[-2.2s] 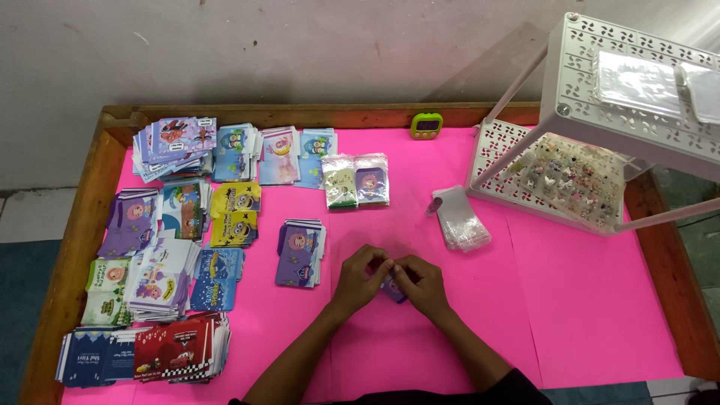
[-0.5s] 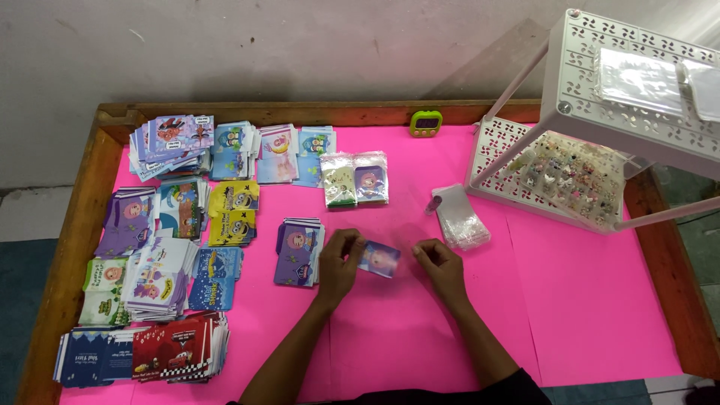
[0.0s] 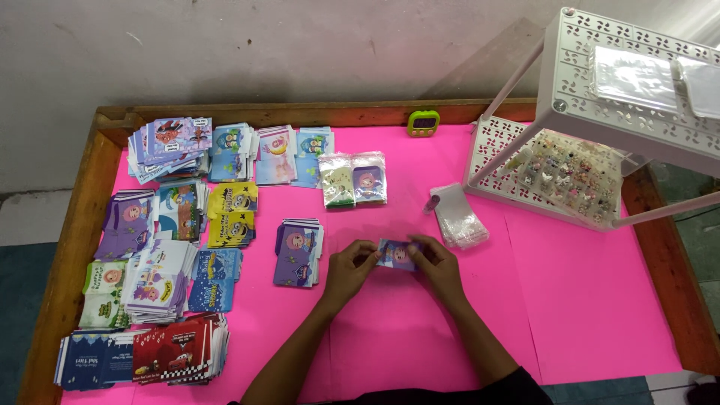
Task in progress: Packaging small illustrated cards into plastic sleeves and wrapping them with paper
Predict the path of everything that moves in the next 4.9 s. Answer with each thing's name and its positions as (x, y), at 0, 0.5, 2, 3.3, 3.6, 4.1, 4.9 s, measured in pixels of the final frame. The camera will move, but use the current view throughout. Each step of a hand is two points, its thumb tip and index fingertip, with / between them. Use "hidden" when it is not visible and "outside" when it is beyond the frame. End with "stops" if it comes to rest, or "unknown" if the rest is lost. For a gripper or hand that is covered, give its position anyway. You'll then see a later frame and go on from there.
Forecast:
clear plastic sleeve: (458, 215) (458, 215) (453, 214) (369, 236) (363, 235) (374, 251) (386, 253)
left hand: (379, 254)/(378, 249) (386, 259)/(381, 248) (391, 271)/(392, 264) (360, 240)/(355, 225) (361, 239)/(358, 227) (371, 244)/(369, 228) (374, 248)/(366, 226)
right hand: (407, 252)/(407, 238) (391, 263)/(401, 244) (463, 222)/(465, 220) (406, 257)/(411, 246) (411, 253)/(418, 244) (399, 263)/(405, 253) (402, 263)/(402, 257)

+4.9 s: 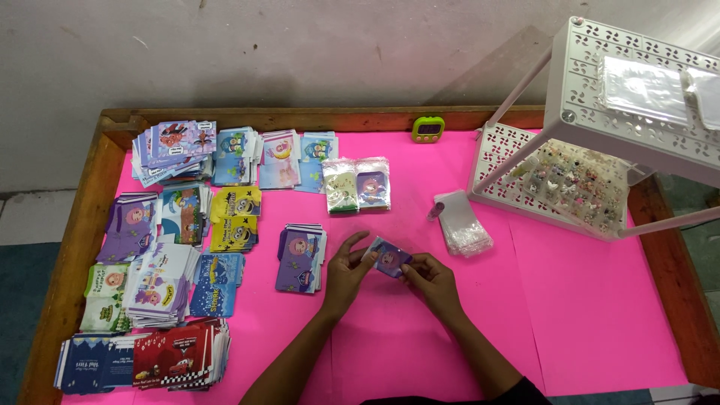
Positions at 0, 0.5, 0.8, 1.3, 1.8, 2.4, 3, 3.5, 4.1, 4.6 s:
folded purple illustrated card: (389, 258) (390, 258) (394, 255) (395, 250) (395, 250) (386, 254) (398, 248) (393, 251) (387, 229) (370, 188)
clear plastic sleeve: (388, 260) (393, 261) (398, 258) (401, 254) (401, 254) (393, 254) (399, 243) (394, 244) (387, 222) (371, 183)
left hand: (377, 255)/(369, 232) (392, 266)/(383, 244) (376, 254)/(375, 251) (383, 257)/(381, 254) (386, 260)/(384, 257) (369, 254)/(373, 248) (380, 258)/(381, 252) (377, 259)/(379, 256) (359, 252)/(360, 243) (362, 253)/(364, 245)
right hand: (404, 270)/(404, 264) (404, 270)/(402, 262) (407, 269)/(409, 268) (409, 271)/(413, 267) (408, 269)/(412, 267) (431, 253)/(421, 243) (407, 265)/(408, 262) (409, 264)/(406, 263) (400, 250)/(404, 236) (384, 203)/(391, 196)

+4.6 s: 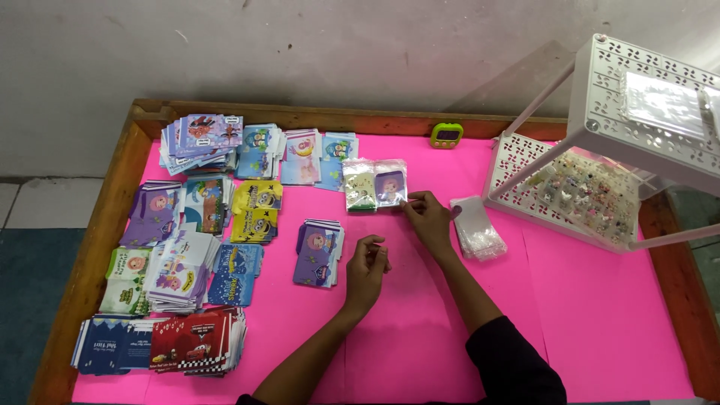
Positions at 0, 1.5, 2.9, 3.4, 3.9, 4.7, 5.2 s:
unfolded purple card with white back: (315, 254) (317, 241) (404, 270) (397, 263) stops
small purple glue stick: (454, 211) (454, 211) (449, 226) (440, 276) (421, 303) (433, 279) (420, 257)
left hand: (381, 249)/(383, 242) (344, 249)/(325, 238) (411, 282)/(407, 258) (395, 277)/(412, 260) (404, 275)/(413, 261) (406, 274)/(408, 272) (406, 274)/(410, 272)
right hand: (402, 203)/(409, 197) (418, 266)/(417, 259) (441, 228)/(450, 224) (428, 274)/(434, 265) (410, 302)/(414, 295) (422, 275)/(428, 272) (409, 255)/(415, 251)

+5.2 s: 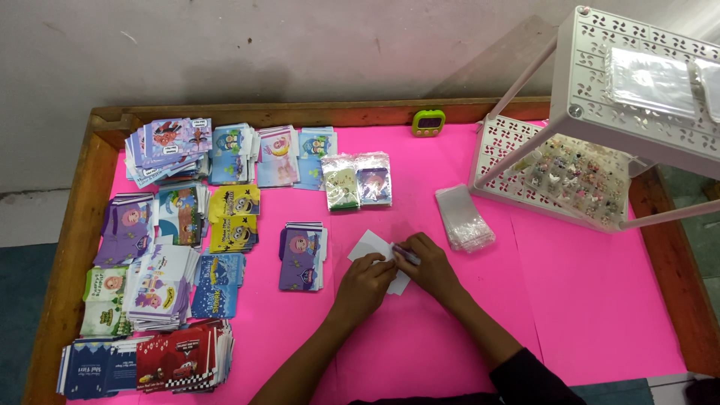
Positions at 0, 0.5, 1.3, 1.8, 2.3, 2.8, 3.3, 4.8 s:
small purple glue stick: (406, 254) (404, 253) (424, 273) (417, 270) (409, 257) (421, 270) (422, 274) (420, 266)
left hand: (393, 273)/(397, 271) (393, 273)/(396, 272) (392, 273)/(396, 270) (393, 272)/(390, 245) (392, 273)/(381, 241) (392, 273)/(391, 250) (392, 273)/(391, 254) (392, 273)/(390, 259)
right hand: (394, 253)/(401, 248) (395, 253)/(400, 247) (412, 272)/(420, 268) (406, 268)/(413, 263) (398, 256)/(405, 250) (408, 270)/(416, 263) (410, 274)/(417, 267) (407, 266)/(414, 258)

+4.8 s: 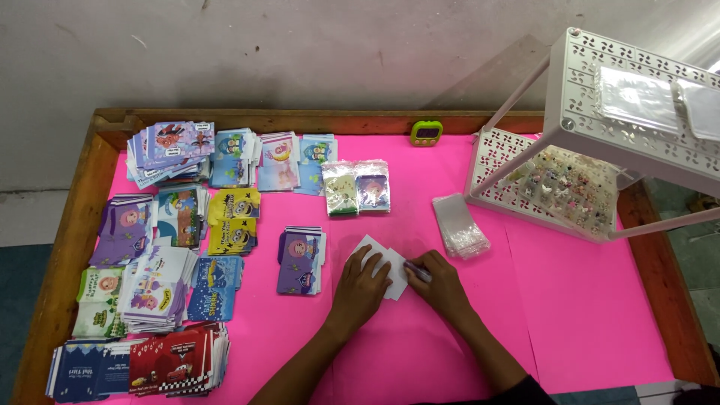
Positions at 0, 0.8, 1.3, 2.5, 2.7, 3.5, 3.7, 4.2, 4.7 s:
small purple glue stick: (417, 271) (413, 298) (403, 260) (413, 301) (424, 276) (437, 211) stops
left hand: (390, 278)/(389, 264) (390, 279)/(388, 265) (391, 278)/(390, 264) (390, 279)/(389, 265) (391, 280)/(390, 266) (397, 305)/(400, 278) (395, 296)/(400, 278) (392, 286)/(398, 276) (386, 289)/(395, 280)
right hand: (405, 271)/(412, 264) (401, 296)/(406, 292) (392, 260)/(399, 255) (400, 300)/(408, 295) (410, 278)/(418, 272) (429, 217)/(441, 201) (432, 221)/(460, 203) (407, 286)/(410, 282) (406, 285)/(409, 281)

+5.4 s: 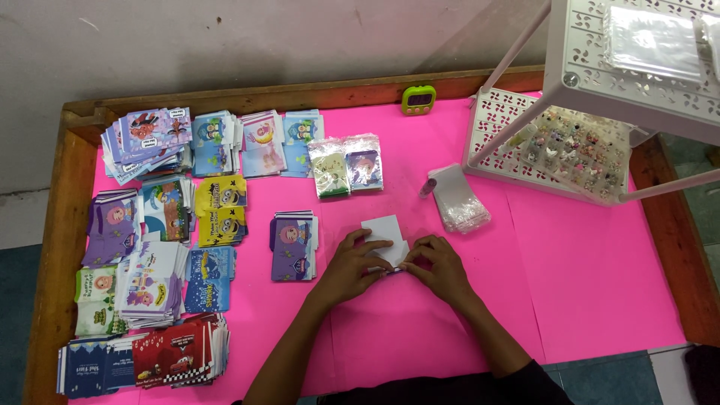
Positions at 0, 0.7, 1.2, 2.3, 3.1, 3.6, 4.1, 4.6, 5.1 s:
unfolded purple card with white back: (385, 242) (385, 242) (386, 245) (386, 245) (384, 243) (384, 244) (384, 245) (384, 257) (392, 256)
left hand: (383, 273)/(390, 269) (382, 275)/(390, 269) (374, 275)/(389, 269) (371, 277)/(387, 268) (368, 275)/(388, 251) (368, 274)/(388, 251) (368, 276)/(385, 249) (378, 261)/(381, 254) (382, 252)/(386, 232)
right hand: (403, 265)/(408, 261) (402, 268)/(409, 259) (412, 257)/(415, 249) (410, 274)/(418, 285) (386, 279)/(392, 289) (409, 268)/(416, 278) (403, 272)/(411, 284) (399, 260)/(409, 235) (400, 257)/(398, 231)

